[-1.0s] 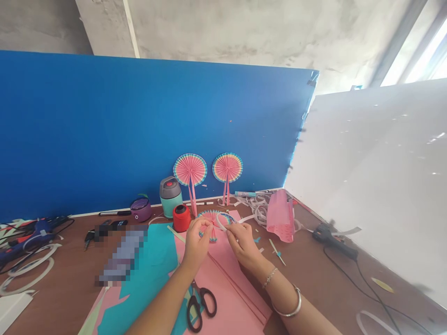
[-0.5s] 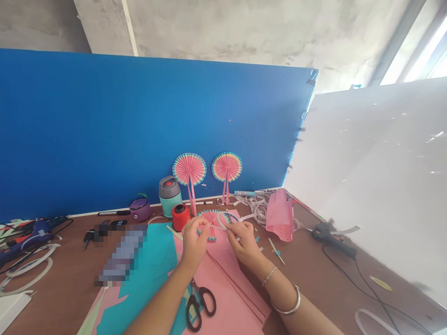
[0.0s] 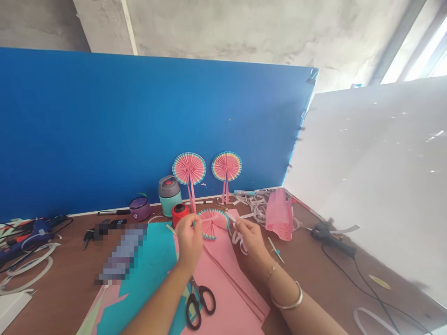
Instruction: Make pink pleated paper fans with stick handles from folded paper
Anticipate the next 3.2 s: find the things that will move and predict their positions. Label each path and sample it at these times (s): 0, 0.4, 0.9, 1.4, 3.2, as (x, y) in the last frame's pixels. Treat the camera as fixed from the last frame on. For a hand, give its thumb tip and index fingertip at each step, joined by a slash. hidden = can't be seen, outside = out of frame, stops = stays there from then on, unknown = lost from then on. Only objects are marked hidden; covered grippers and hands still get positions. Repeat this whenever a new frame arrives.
thin white tape roll: (236, 223) (244, 226) stops
short strip of white tape: (213, 216) (220, 229) (228, 226) (229, 224) (214, 233)
left hand: (200, 220)/(202, 223) (213, 228)/(215, 233) (206, 222)/(209, 216) (211, 222)/(215, 217) unknown

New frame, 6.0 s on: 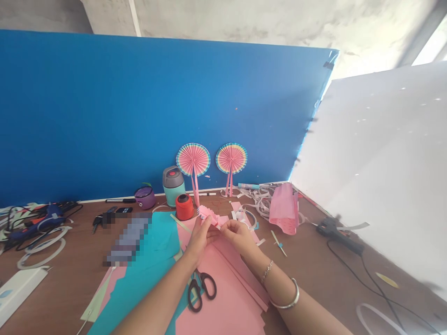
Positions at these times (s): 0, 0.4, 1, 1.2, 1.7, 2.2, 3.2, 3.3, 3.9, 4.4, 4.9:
left hand: (210, 216)/(212, 217) (222, 224)/(212, 213) (217, 223)/(207, 213) (216, 222)/(205, 212) (215, 221)/(204, 211) (212, 218)/(203, 211) (213, 219)/(203, 213) (212, 217)/(203, 213) (213, 218)/(206, 213) (219, 222)/(209, 213) (214, 220)/(208, 215)

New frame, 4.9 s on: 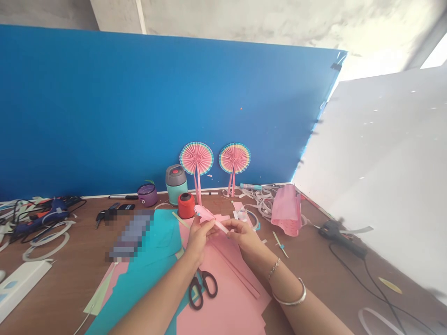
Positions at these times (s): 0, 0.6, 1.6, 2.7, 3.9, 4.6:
pink pleated paper fan: (209, 216) (219, 212) (223, 221) (223, 220) stops
left hand: (216, 219)/(210, 214) (211, 221)/(212, 202) (216, 227)/(223, 224) (219, 229)/(227, 229) (216, 228)/(221, 228) (218, 228)/(222, 230)
right hand: (227, 236)/(218, 226) (235, 227)/(226, 220) (234, 230)/(223, 219) (226, 228)/(224, 226) (227, 224)/(226, 230) (227, 225)/(225, 231)

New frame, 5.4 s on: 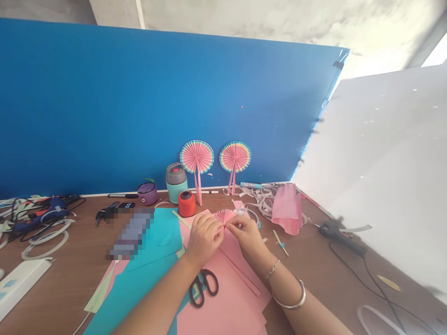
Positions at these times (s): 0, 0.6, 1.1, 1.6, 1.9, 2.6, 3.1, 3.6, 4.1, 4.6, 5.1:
pink pleated paper fan: (223, 217) (224, 219) (208, 207) (201, 205) (203, 205) (202, 205) (216, 211) (219, 213) stops
pink paper stick handle: (234, 264) (234, 264) (234, 264) (234, 264) (234, 264) (249, 237) (247, 211) (252, 212) stops
short strip of white tape: hidden (228, 224) (246, 211) hidden hidden hidden hidden hidden hidden hidden hidden
left hand: (220, 227)/(224, 229) (220, 227)/(225, 228) (203, 215)/(205, 213) (198, 212)/(199, 210) (199, 213)/(200, 211) (198, 213)/(199, 211) (210, 218)/(213, 217) (213, 222)/(218, 222) stops
right hand: (227, 224)/(226, 228) (231, 225)/(230, 230) (252, 211)/(249, 206) (230, 225)/(226, 219) (218, 244)/(218, 249) (220, 240)/(215, 238) (230, 217)/(226, 220) (232, 217)/(228, 222) (233, 217)/(230, 223) (233, 218)/(231, 223) (229, 217)/(231, 223)

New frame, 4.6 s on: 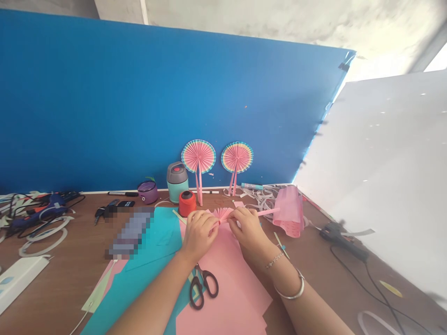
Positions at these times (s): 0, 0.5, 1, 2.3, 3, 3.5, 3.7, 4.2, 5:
pink pleated paper fan: (221, 215) (222, 215) (223, 215) (223, 219) (219, 214) (217, 211) stops
pink paper stick handle: (254, 214) (255, 213) (257, 212) (264, 234) (263, 236) (253, 224) (253, 223) (254, 220) (252, 216)
left hand: (216, 223)/(220, 224) (216, 224)/(221, 225) (217, 224)/(222, 225) (221, 229)/(227, 230) (221, 227)/(224, 230) (213, 221)/(217, 223) stops
right hand: (234, 219)/(232, 224) (230, 218)/(232, 224) (230, 218)/(234, 222) (229, 230)/(228, 228) (226, 226)/(227, 229) (237, 222)/(234, 213) (238, 222)/(237, 219) (238, 219)/(233, 220) (237, 216)/(235, 221)

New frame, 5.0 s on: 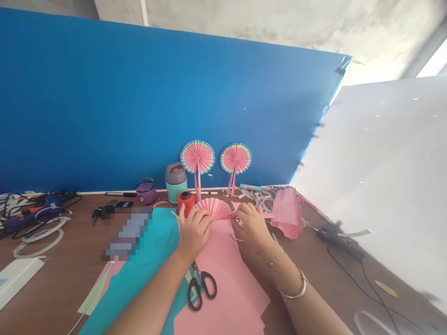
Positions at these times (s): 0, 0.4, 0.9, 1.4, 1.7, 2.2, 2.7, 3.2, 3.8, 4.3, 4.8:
pink pleated paper fan: (213, 209) (213, 209) (212, 204) (215, 207) (217, 208) (217, 213) (214, 219) (206, 209) (201, 209) (203, 208) (201, 212)
pink paper stick handle: (250, 217) (250, 217) (251, 212) (251, 213) (257, 219) (258, 226) (252, 226) hidden hidden hidden (243, 226)
left hand: (210, 221)/(214, 223) (209, 220)/(213, 222) (204, 213)/(193, 198) (206, 214)/(199, 202) (209, 216)/(203, 205) (214, 220)/(206, 205) (219, 227)/(219, 215) (215, 217)/(215, 209) (209, 213)/(208, 209) (214, 216)/(213, 214) (214, 215)/(214, 217)
right hand: (235, 217)/(233, 221) (235, 216)/(233, 220) (242, 211)/(239, 214) (240, 213)/(238, 212) (233, 215)/(232, 215) (230, 217)/(227, 219) (227, 218)/(225, 221) (223, 224)/(218, 215) (223, 224)/(221, 220) (226, 222)/(223, 224) (227, 219)/(224, 222)

